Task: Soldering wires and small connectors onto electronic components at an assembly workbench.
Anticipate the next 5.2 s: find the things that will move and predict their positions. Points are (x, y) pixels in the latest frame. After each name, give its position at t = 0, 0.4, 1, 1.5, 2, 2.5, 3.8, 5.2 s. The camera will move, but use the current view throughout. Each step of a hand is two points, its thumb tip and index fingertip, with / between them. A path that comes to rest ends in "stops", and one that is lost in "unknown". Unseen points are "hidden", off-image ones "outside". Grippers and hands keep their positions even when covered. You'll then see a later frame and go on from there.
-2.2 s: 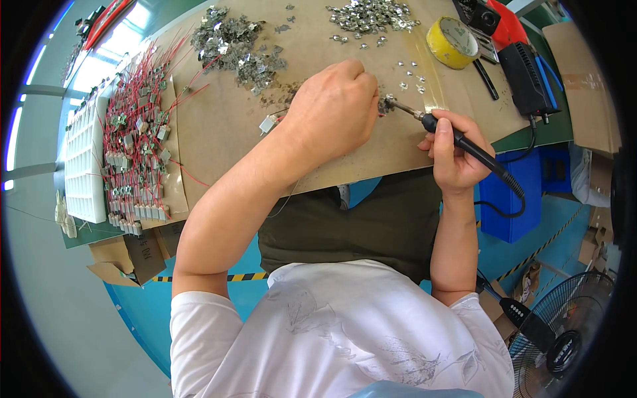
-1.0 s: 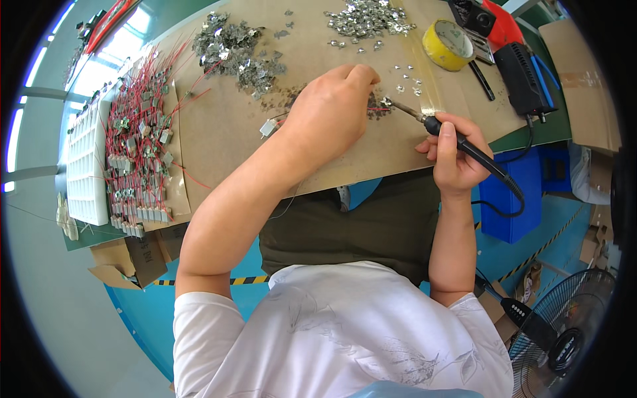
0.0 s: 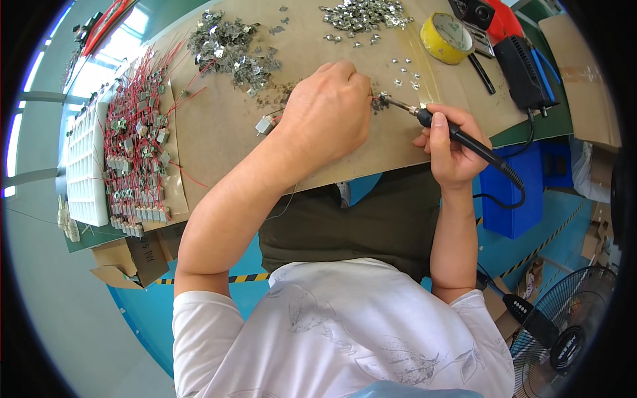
black soldering iron: (450, 130) (450, 130) (450, 131) (474, 91) (363, 10) (311, 9) (320, 25) (446, 142)
grey component with red wires and circuit board: (265, 124) (265, 124) (265, 125) (267, 125) (282, 120) (293, 118) (291, 119) (265, 123)
left hand: (364, 99)/(360, 96) (363, 98)/(359, 94) (364, 100)/(359, 94) (365, 98)/(356, 95) (365, 107)/(364, 97) (373, 112)/(371, 99) (372, 110)/(370, 99) (360, 103)/(356, 101)
right hand: (433, 114)/(431, 108) (433, 114)/(431, 109) (433, 116)/(431, 108) (460, 79)/(468, 62) (336, 7)/outside (296, 23)/(282, 9) (309, 29)/(291, 23) (430, 138)/(425, 123)

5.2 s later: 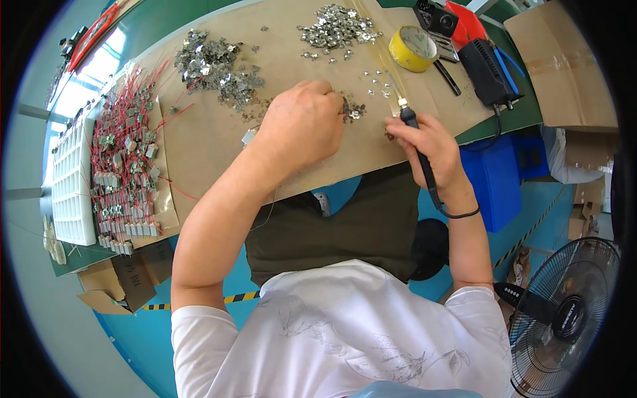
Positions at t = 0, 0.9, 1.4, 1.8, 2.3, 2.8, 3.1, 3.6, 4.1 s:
black soldering iron: (417, 142) (419, 176) (506, 45) (466, 18) (284, 23) (290, 20) (287, 21) (379, 57) (376, 72)
grey component with red wires and circuit board: (249, 137) (249, 139) (253, 136) (259, 136) (263, 137) (259, 134) (259, 136) (322, 113) (322, 113)
left hand: (336, 114)/(332, 113) (333, 117)/(331, 115) (337, 116)/(334, 115) (343, 120)/(338, 115) (342, 125)/(341, 119) (341, 124)/(340, 116) (343, 122)/(340, 118) (327, 59)/(319, 63) (324, 69)/(322, 76)
right hand: (402, 141)/(396, 127) (408, 180)/(401, 168) (491, 28)/(489, 18) outside (273, 26)/(261, 18) (282, 25)/(261, 17) (277, 27)/(260, 17) (342, 56)/(343, 32) (338, 71)/(340, 48)

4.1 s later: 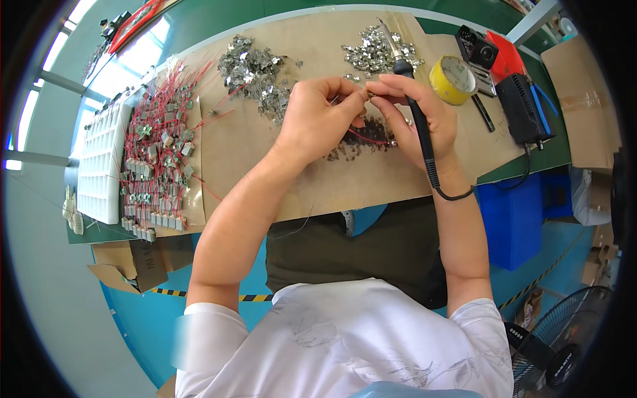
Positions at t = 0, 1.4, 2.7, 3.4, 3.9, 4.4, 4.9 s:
black soldering iron: (414, 103) (443, 95) (401, 117) (403, 116) (400, 117) stops
grey component with red wires and circuit board: (358, 135) (331, 128) hidden hidden hidden hidden hidden
grey component with red wires and circuit board: hidden hidden hidden (149, 160) (122, 156) (131, 140) (288, 173)
left hand: (365, 93)/(362, 99) (317, 125)/(301, 114) (297, 184)/(293, 181) (154, 167)/(148, 164) (121, 159)/(121, 162) (132, 154)/(130, 140) (283, 184)/(281, 167)
right hand: (378, 98)/(382, 76) (404, 81)/(415, 64) (381, 111)/(376, 102) (384, 111)/(374, 99) stops

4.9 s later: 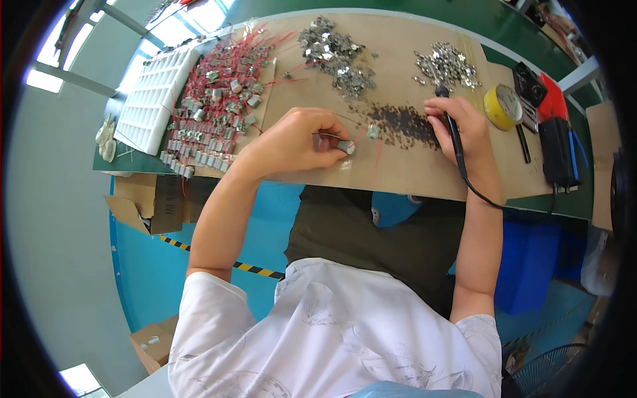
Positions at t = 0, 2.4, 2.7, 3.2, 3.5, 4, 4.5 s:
black soldering iron: (452, 127) (448, 147) (439, 148) (442, 150) (413, 160) (415, 164) (405, 143)
grey component with red wires and circuit board: (346, 147) (396, 145) (393, 142) (397, 158) (390, 158) (393, 159) (387, 134)
thin solder wire: hidden (317, 201) (324, 196) (346, 207) (359, 213) (378, 223) (343, 150)
left hand: (340, 155)/(341, 140) (381, 147)/(379, 138) (375, 131)/(370, 128) (386, 132)/(381, 130) (372, 196)/(348, 176) (373, 203)/(368, 197) (336, 143)/(336, 121)
right hand: (439, 117)/(434, 104) (430, 143)/(430, 120) (419, 143)/(419, 118) (428, 151)/(425, 124) (402, 164)/(391, 143) (398, 168)/(393, 145) (394, 140)/(386, 122)

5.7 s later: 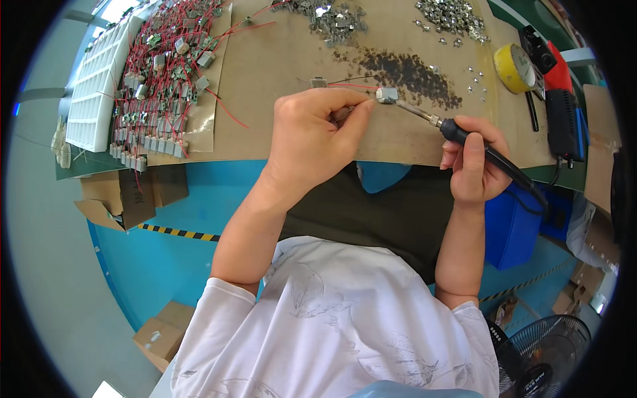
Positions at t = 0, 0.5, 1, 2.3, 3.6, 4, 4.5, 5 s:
black soldering iron: (476, 145) (472, 144) (471, 141) (427, 107) (436, 105) (477, 140) (471, 141) (469, 143)
left hand: (365, 105)/(363, 101) (364, 107)/(363, 102) (367, 107)/(364, 101) (355, 82)/(350, 70) (362, 102)/(357, 99) stops
right hand: (469, 132)/(461, 118) (462, 130)/(453, 119) (463, 127)/(453, 114) (402, 106)/(403, 75) (415, 92)/(421, 65) (466, 123)/(459, 105) (458, 124)/(453, 112) (456, 124)/(451, 115)

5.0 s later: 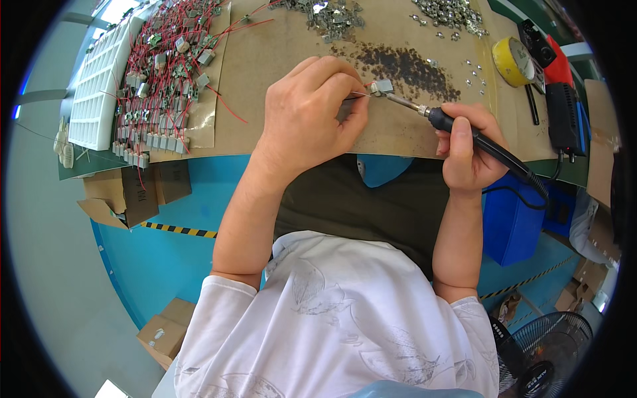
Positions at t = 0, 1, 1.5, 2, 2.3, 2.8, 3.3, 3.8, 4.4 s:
black soldering iron: (468, 134) (467, 133) (466, 134) (471, 135) (474, 133) (519, 116) (472, 84) (461, 79) (448, 80)
grey component with red wires and circuit board: (382, 87) (383, 86) (382, 86) (381, 87) (383, 87) (382, 88) (382, 87) (385, 87) (344, 90)
thin solder wire: (355, 98) (357, 96) (357, 97) (358, 96) (360, 94) (357, 96) (357, 96) (308, 89) (381, 65)
left hand: (358, 94)/(355, 91) (359, 93)/(355, 93) (360, 93)/(355, 93) (359, 93)/(354, 93) (361, 93)/(358, 92) (357, 96)/(355, 95) (358, 95)/(356, 93) (336, 77)/(329, 74) (375, 84)/(374, 64)
right hand: (454, 115)/(449, 106) (453, 116)/(449, 106) (453, 117)/(447, 107) (460, 118)/(452, 106) (462, 115)/(459, 102) (513, 94)/(523, 78) (454, 66)/(452, 46) (451, 63)/(450, 44) (438, 66)/(436, 45)

